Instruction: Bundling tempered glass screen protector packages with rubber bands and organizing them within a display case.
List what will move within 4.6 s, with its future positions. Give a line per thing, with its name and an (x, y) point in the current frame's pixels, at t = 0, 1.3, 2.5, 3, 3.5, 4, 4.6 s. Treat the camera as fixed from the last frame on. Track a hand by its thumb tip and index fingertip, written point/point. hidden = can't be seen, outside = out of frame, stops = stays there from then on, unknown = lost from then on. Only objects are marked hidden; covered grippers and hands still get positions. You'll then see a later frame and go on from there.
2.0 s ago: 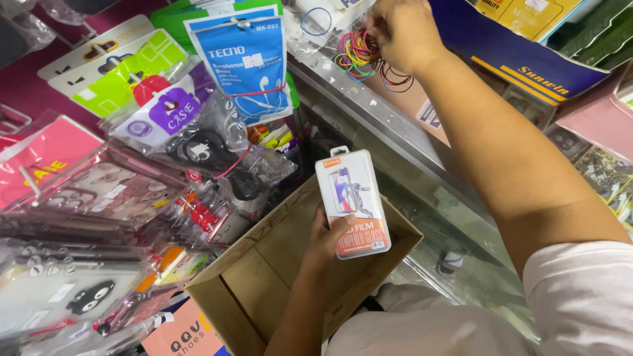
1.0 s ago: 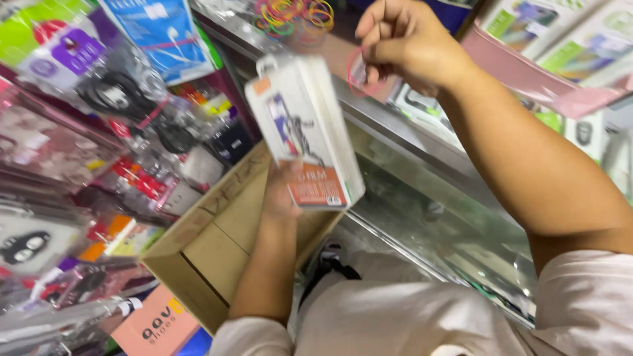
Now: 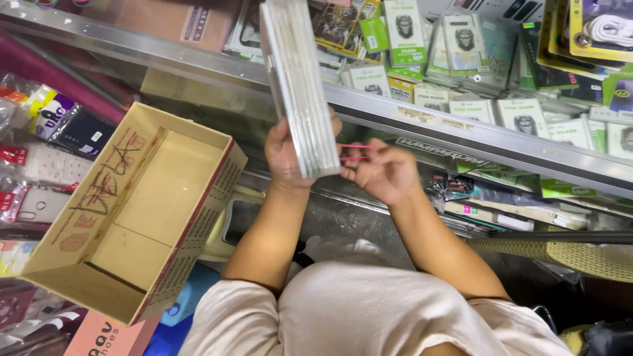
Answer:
stack of white and orange HD Film packs: (300, 89) (298, 175) (249, 117) (281, 119) (278, 75) (348, 31) (352, 32)
pink rubber band: (354, 152) (324, 145) (258, 149) (279, 123) (282, 87) (344, 51) (351, 42)
left hand: (280, 121)/(320, 100) (285, 194)/(288, 167) (237, 137)/(243, 120) (266, 144)/(269, 119) (270, 103)/(263, 69) (348, 56)/outside (348, 44)/outside
right hand: (377, 155)/(375, 158) (311, 175)/(311, 114) (276, 189)/(289, 186) (314, 124)/(309, 122) (360, 77)/(375, 63) (358, 60)/(381, 27) (363, 57)/(388, 21)

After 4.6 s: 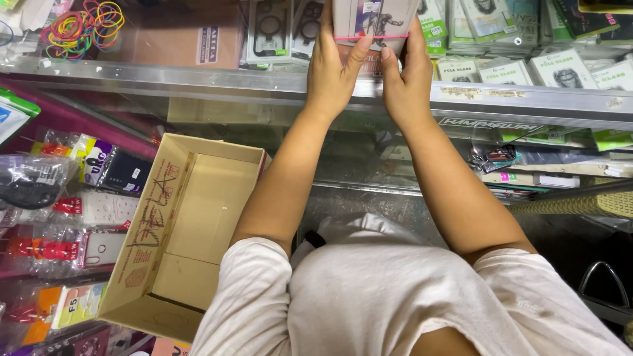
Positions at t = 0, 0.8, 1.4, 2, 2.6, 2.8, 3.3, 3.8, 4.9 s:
stack of white and orange HD Film packs: (372, 28) (366, 20) (365, 37) (384, 62) (378, 74) (369, 75) (394, 89) (487, 52) (563, 38)
pink rubber band: (372, 38) (365, 45) (349, 83) (364, 113) (385, 95) (380, 89) (400, 97) (487, 52) (565, 27)
left hand: (370, 40)/outside (353, 16)/outside (370, 75)/(325, 40) (385, 105)/(344, 69) (386, 101)/(341, 61) (380, 99)/(335, 62) (395, 107)/(365, 73) (478, 115)/(446, 65) (415, 64)/(404, 18)
right hand: (386, 50)/(408, 8) (366, 10)/outside (381, 39)/(401, 26) (399, 73)/(416, 64) (469, 80)/(489, 65) (453, 95)/(459, 85) (472, 88)/(481, 72) (504, 94)/(520, 62) (462, 70)/(496, 24)

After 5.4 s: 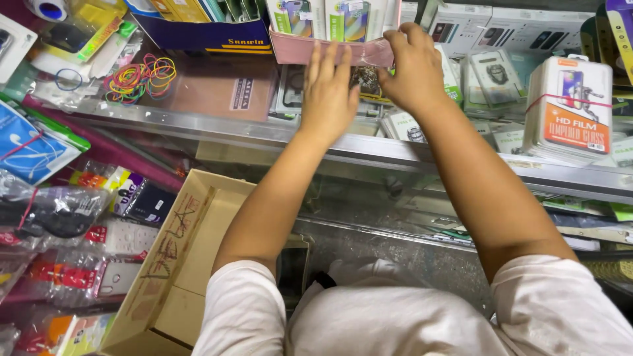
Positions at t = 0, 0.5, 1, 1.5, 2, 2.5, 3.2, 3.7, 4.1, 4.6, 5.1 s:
pink display box of screen protectors: (333, 35) (328, 43) (308, 75) (303, 74) (319, 80) stops
stack of white and green tempered glass packs: (356, 20) (356, 20) (345, 66) (405, 32) (383, 78) (481, 60) (464, 57) (417, 93) (420, 65) (433, 74) (441, 112)
left hand: (356, 88)/(347, 47) (326, 64)/(319, 53) (325, 106)/(313, 101) (326, 101)/(315, 99) (330, 94)/(319, 70) (342, 95)/(319, 59) (342, 89)/(320, 48) (343, 88)/(336, 63) (357, 77)/(351, 44) (395, 116)/(383, 69) (381, 144)/(383, 126)
right hand: (379, 71)/(388, 25) (372, 61)/(381, 52) (356, 82)/(384, 61) (471, 9)/outside (390, 72)/(406, 45) (502, 65)/(518, 32) (486, 70)/(528, 35) (434, 91)/(451, 61) (435, 66)/(455, 31) (489, 42)/(506, 23) (464, 115)/(482, 94)

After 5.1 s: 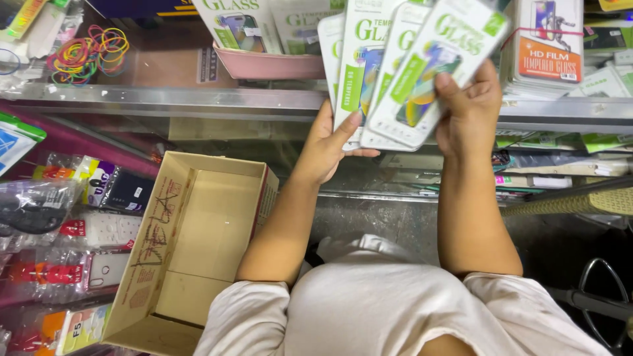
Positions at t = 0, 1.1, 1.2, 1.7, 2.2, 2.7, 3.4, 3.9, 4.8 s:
stack of white and green tempered glass packs: (415, 74) (417, 83) (431, 84) (409, 82) (480, 47) (417, 55) (445, 54) (435, 57) (421, 67)
left hand: (356, 115)/(357, 95) (367, 133)/(355, 102) (366, 129)/(355, 99) (369, 124)/(355, 94) (343, 90)/(337, 82) (353, 96)/(344, 87) (315, 41)/(279, 31) outside (304, 36)/(274, 27)
right hand: (439, 75)/(457, 51) (449, 96)/(452, 70) (470, 91)/(471, 63) (441, 94)/(454, 70) (497, 54)/(539, 19) (428, 71)/(444, 39) (447, 77)/(443, 46) (437, 82)/(438, 50) (432, 87)/(433, 52)

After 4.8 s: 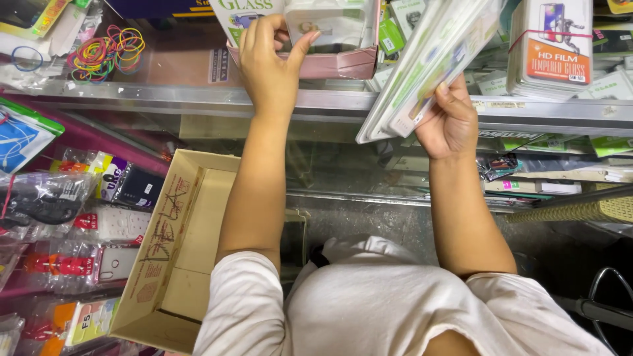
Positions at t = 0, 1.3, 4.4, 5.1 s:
stack of white and green tempered glass packs: (430, 67) (451, 84) (455, 71) (442, 82)
pair of white and green tempered glass packs: hidden hidden (420, 32) (389, 47)
left hand: (317, 35)/(288, 24) (336, 54)/(346, 27) (431, 6)/outside (373, 93)/(376, 65)
right hand: (441, 87)/(443, 53) (453, 108)/(450, 71) (439, 107)/(457, 65) (447, 96)/(447, 60)

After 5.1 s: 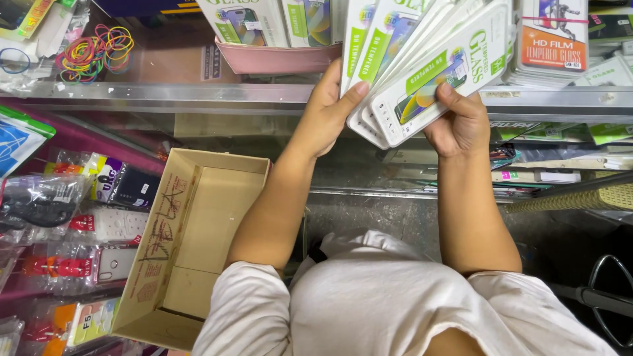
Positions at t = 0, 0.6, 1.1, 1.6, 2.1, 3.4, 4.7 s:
stack of white and green tempered glass packs: (435, 74) (488, 88) (463, 90) (484, 88) (469, 82) (450, 33) (330, 97)
pair of white and green tempered glass packs: (381, 40) (359, 59) (358, 59) (330, 15) (342, 9) (333, 19) (333, 19)
left hand: (366, 87)/(369, 59) (339, 92)/(341, 71) (338, 92)/(353, 79) (310, 14)/outside (323, 28)/outside (448, 40)/outside (327, 111)/(310, 79)
right hand: (441, 88)/(440, 52) (498, 111)/(494, 80) (475, 115)/(472, 75) (496, 115)/(495, 78) (486, 110)/(483, 71) (468, 41)/outside (339, 95)/(341, 63)

